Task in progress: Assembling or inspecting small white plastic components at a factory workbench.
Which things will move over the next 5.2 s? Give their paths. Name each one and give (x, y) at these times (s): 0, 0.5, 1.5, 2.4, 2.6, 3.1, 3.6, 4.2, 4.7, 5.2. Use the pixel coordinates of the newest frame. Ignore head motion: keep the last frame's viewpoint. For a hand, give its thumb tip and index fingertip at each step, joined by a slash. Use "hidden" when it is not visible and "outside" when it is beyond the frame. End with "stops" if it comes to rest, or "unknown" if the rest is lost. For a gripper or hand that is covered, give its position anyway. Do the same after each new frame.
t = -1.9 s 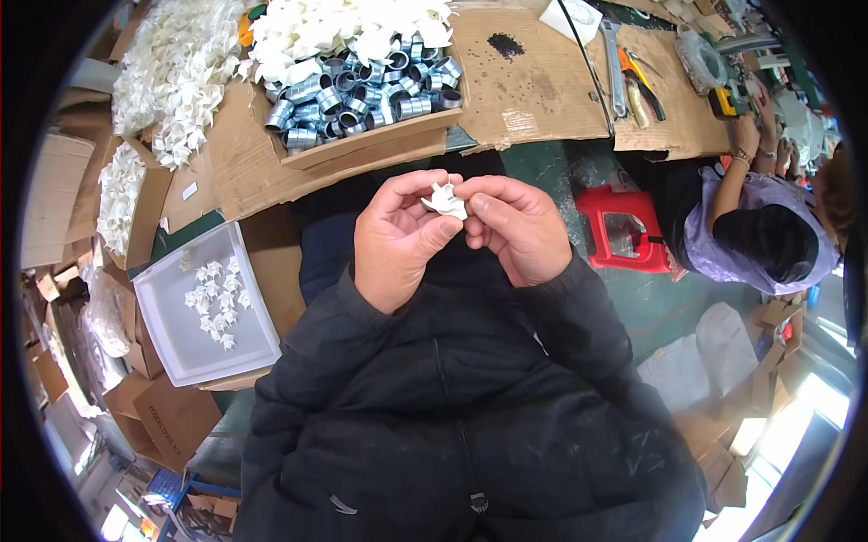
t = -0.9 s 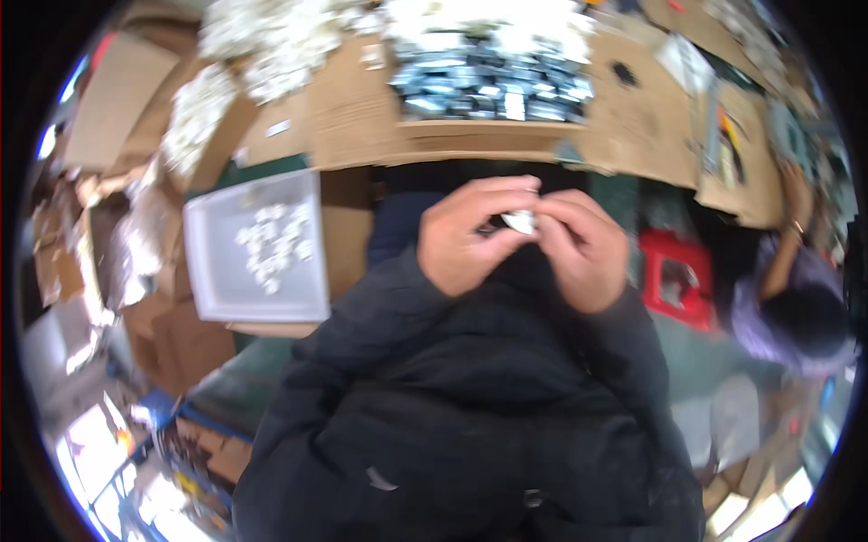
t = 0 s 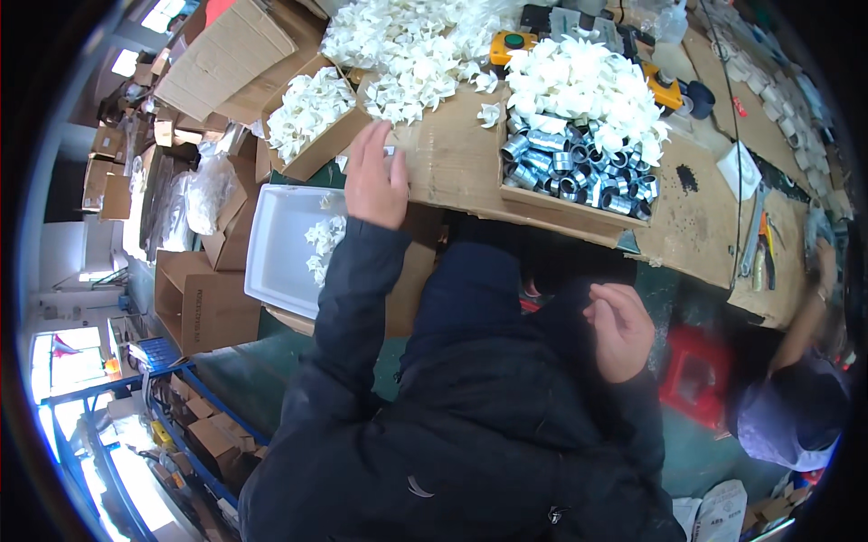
white plastic impeller-shaped part: hidden hidden (494, 255) (602, 277) (598, 280) (595, 284) (594, 282) (433, 241) hidden hidden
left hand: (399, 155)/(387, 125) (372, 131)/(370, 111) (487, 244)/(499, 233) (604, 295)/(610, 249) (602, 303)/(608, 253) (599, 306)/(604, 257) (596, 304)/(603, 257) (444, 254)/(437, 226) (379, 207)/(366, 180) (417, 123)/(404, 115)
right hand: (600, 303)/(594, 289) (587, 307)/(582, 292) (689, 250)/(691, 243) (653, 289)/(640, 272) (627, 293)/(612, 279) (617, 295)/(604, 281) (609, 299)/(601, 287) (590, 300)/(581, 286) (583, 299)/(574, 285) (594, 314)/(588, 299)

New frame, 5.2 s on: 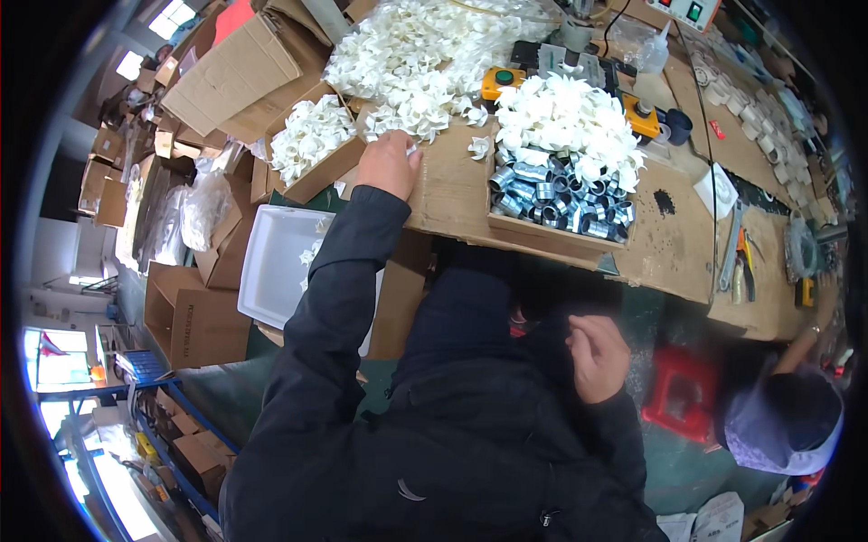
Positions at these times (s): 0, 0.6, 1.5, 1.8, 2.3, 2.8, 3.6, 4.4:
white plastic impeller-shaped part: (411, 149) (391, 163) (557, 300) (599, 288) (601, 293) (599, 295) (543, 299) hidden
left hand: (419, 152)/(406, 143) (394, 167)/(394, 155) (549, 312)/(564, 279) (592, 298)/(602, 266) (600, 306)/(605, 270) (599, 309)/(603, 271) (539, 313)/(547, 288) (405, 187)/(389, 155)
right hand: (581, 333)/(575, 319) (641, 293)/(641, 283) (677, 264)/(678, 256) (686, 279)/(681, 265) (621, 300)/(609, 290) (615, 305)/(605, 292) (580, 310)/(573, 296) (575, 316)/(569, 304)

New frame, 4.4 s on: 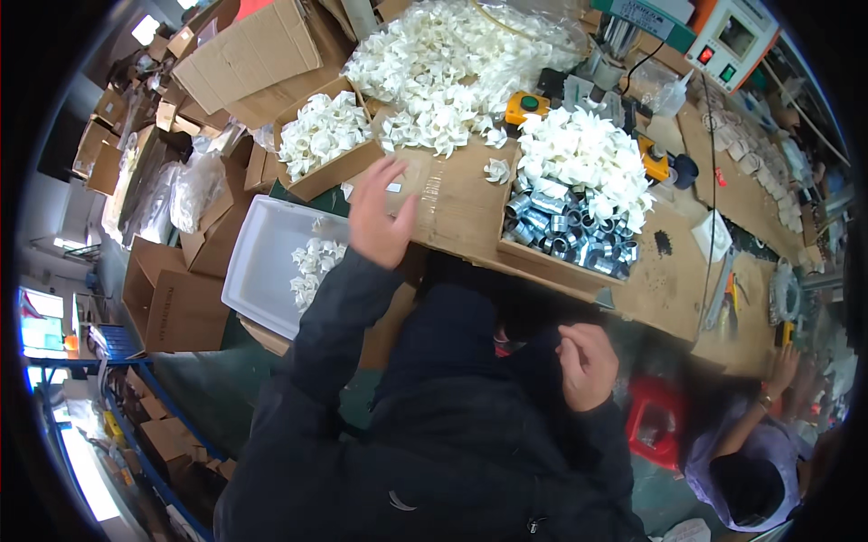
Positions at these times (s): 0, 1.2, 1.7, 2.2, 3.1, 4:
white plastic impeller-shaped part: hidden hidden hidden (431, 151) (469, 251) (549, 323)
left hand: (413, 198)/(401, 164) (469, 175)/(472, 142) (465, 169)/(475, 145) (442, 151)/(443, 134) (471, 256)/(470, 237) (547, 329)/(554, 287)
right hand: (568, 342)/(563, 330) (567, 348)/(563, 336) (567, 346)/(563, 334) (570, 346)/(567, 334) (661, 303)/(663, 295) (660, 295)/(661, 286)

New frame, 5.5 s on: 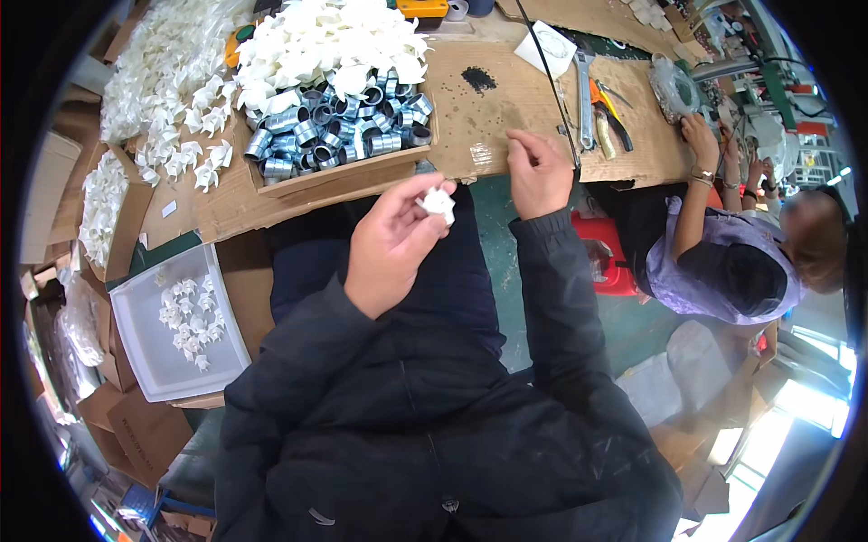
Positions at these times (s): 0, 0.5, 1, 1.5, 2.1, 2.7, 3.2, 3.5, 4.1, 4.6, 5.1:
white plastic impeller-shaped part: (437, 205) (461, 190) (466, 246) (462, 245) (466, 240) (452, 236) (442, 217) (439, 221) (431, 219) (416, 242) (206, 307)
left hand: (437, 220)/(437, 179) (460, 207)/(459, 168) (468, 265)/(470, 222) (464, 265)/(466, 222) (465, 255)/(467, 214) (453, 251)/(453, 208) (447, 237)/(440, 189) unknown
right hand: (511, 144)/(509, 137) (543, 146)/(534, 136) (570, 59)/(564, 53) (585, 76)/(578, 68) (534, 173)/(532, 161) (510, 153)/(508, 144) (478, 208)/(459, 198) (465, 215)/(448, 207) (459, 233)/(447, 219) (440, 230)/(424, 222) (440, 232)/(426, 222)

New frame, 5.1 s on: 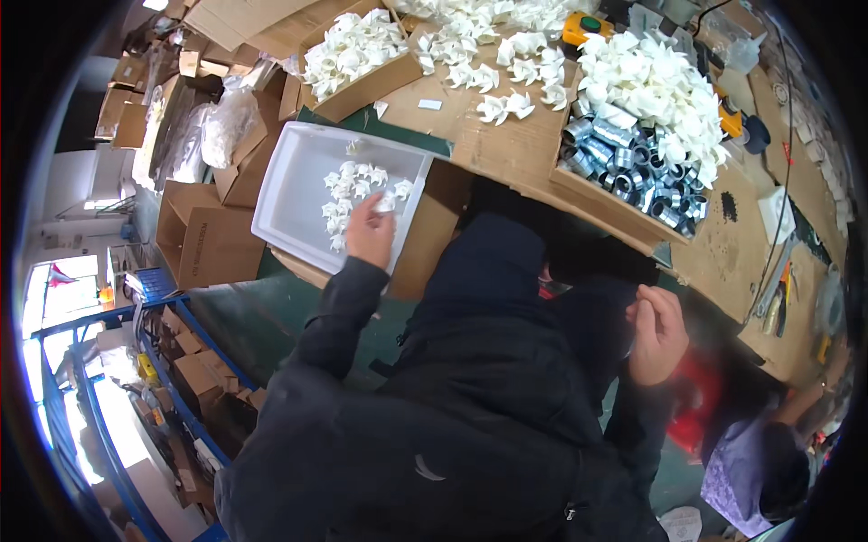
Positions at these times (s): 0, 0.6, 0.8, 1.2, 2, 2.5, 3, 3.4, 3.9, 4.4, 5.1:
white plastic impeller-shaped part: (492, 110) (492, 110) (482, 111) (456, 110) (570, 254) (609, 295) (631, 288) (660, 275) (655, 276) (655, 277) (623, 279)
left hand: (392, 218)/(380, 197) (477, 126)/(470, 101) (484, 122)/(478, 98) (467, 117)/(458, 96) (569, 263)/(572, 246) (591, 291)/(607, 269) (612, 286)/(628, 255) (651, 285)/(663, 245) (646, 295)/(659, 247) (645, 295)/(657, 249) (609, 290)/(633, 263)
right hand: (642, 303)/(640, 288) (630, 308)/(628, 294) (633, 315)/(634, 300) (635, 311)/(638, 297) (711, 284)/(712, 275) (721, 263)/(723, 256) (725, 264)/(726, 257) (688, 292)/(679, 275) (666, 288)/(655, 270) (659, 292)/(653, 275) (639, 289)/(635, 274)

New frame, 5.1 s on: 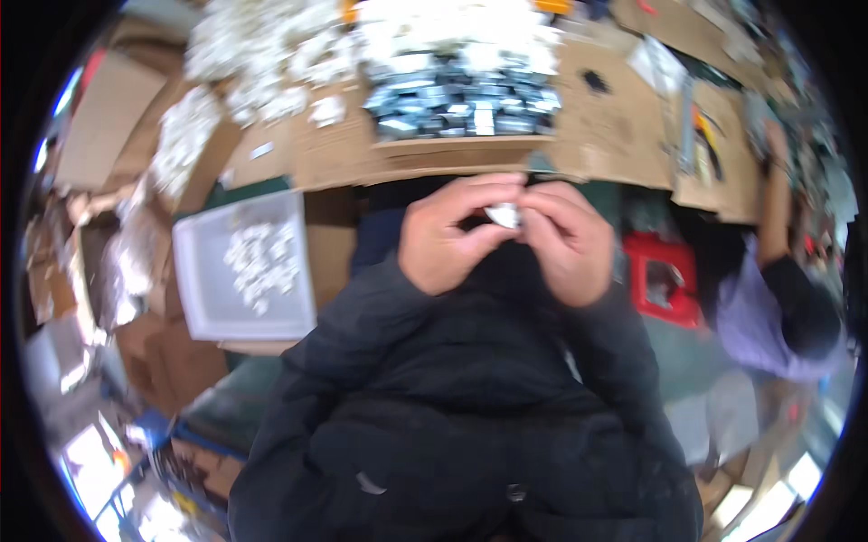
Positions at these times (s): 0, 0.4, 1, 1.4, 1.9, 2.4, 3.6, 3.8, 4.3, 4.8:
white plastic impeller-shaped part: (503, 214) (286, 230) hidden hidden hidden hidden hidden hidden hidden hidden
white plastic impeller-shaped part: (327, 111) (327, 111) (327, 111) (330, 111) (309, 131) (389, 169) (523, 193) (523, 192) (496, 211) (291, 230)
left hand: (502, 230)/(511, 192) (297, 237)/(282, 221) (336, 132)/(320, 99) (334, 128)/(334, 113) (306, 138)/(304, 131) (375, 180)/(370, 137) (526, 214)/(518, 162) (524, 215)/(517, 165) (497, 222)/(500, 189) (304, 239)/(288, 222)
right hand: (530, 215)/(518, 202) (532, 224)/(517, 213) (531, 234)/(519, 222) (600, 194)/(598, 180) (619, 137)/(618, 130) (629, 137)/(628, 129) (550, 199)/(532, 186) (547, 209)/(535, 189) (526, 211)/(513, 198) (520, 218)/(505, 206)

